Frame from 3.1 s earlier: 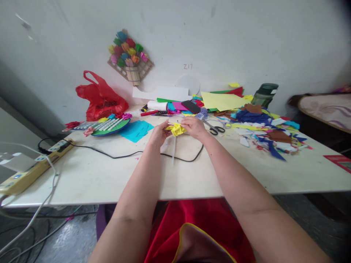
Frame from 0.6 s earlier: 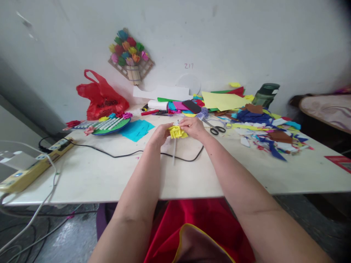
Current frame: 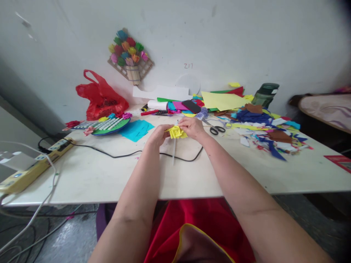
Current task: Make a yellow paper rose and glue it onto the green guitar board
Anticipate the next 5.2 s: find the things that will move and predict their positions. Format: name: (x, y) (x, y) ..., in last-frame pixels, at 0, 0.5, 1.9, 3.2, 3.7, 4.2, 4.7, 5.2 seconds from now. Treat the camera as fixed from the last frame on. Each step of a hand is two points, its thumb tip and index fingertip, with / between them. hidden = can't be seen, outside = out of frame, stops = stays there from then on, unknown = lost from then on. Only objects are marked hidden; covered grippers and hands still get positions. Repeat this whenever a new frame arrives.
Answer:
left hand: (173, 126)/(175, 127) (175, 127)/(174, 130) (177, 130)/(176, 131) (175, 128)/(173, 130) (176, 132)/(176, 129) (180, 136)/(176, 127) (178, 133)/(179, 126) (180, 132)/(179, 128)
right hand: (181, 126)/(176, 128) (182, 128)/(176, 128) (182, 126)/(179, 129) (181, 128)/(178, 131) (183, 128)/(179, 129) (183, 128)/(179, 129) (185, 128)/(181, 130) (186, 127)/(183, 130)

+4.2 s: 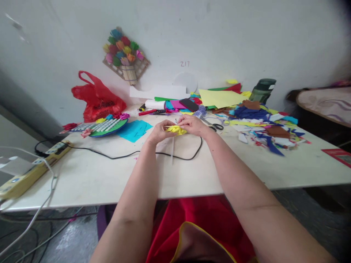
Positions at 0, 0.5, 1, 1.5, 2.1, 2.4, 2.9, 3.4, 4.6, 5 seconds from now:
yellow paper rose: (176, 130) (177, 129) (179, 129) (178, 129) (173, 125) (173, 125) (171, 125) (168, 124) (170, 127) (171, 127)
white hot glue gun: (173, 139) (173, 139) (173, 139) (173, 139) (173, 139) (173, 139) (176, 130) (188, 121) (186, 117) (187, 118)
thin white stick: hidden hidden hidden hidden (186, 115) (186, 116) (185, 114) (179, 112) hidden hidden
left hand: (177, 135)/(174, 126) (176, 132)/(176, 125) (178, 131)/(177, 127) (178, 130)/(176, 126) (172, 125)/(168, 122) (172, 126)/(167, 123) (169, 126)/(166, 122) (166, 126)/(164, 122) (168, 128)/(167, 124) (169, 128)/(167, 124)
right hand: (181, 127)/(177, 128) (182, 127)/(179, 129) (184, 126)/(181, 128) (183, 124)/(179, 125) (186, 118)/(185, 122) (186, 131)/(182, 125) (185, 133)/(181, 126) (191, 127)/(193, 125) (185, 126)/(186, 122) (185, 126)/(186, 121)

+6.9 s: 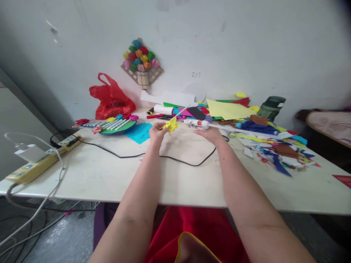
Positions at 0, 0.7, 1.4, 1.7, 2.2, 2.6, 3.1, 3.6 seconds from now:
yellow paper rose: (171, 126) (177, 127) (180, 133) (181, 135) stops
white hot glue gun: (199, 124) (184, 135) (181, 144) stops
left hand: (170, 126)/(165, 125) (174, 128)/(169, 125) (179, 134)/(175, 130) (180, 136)/(178, 132) (182, 138)/(180, 134) (182, 137)/(178, 129) (181, 135)/(181, 133) (180, 134)/(179, 132)
right hand: (194, 131)/(196, 128) (189, 139)/(185, 133) (187, 132)/(186, 127) (187, 132)/(184, 129) (187, 134)/(183, 132) (188, 132)/(183, 132) stops

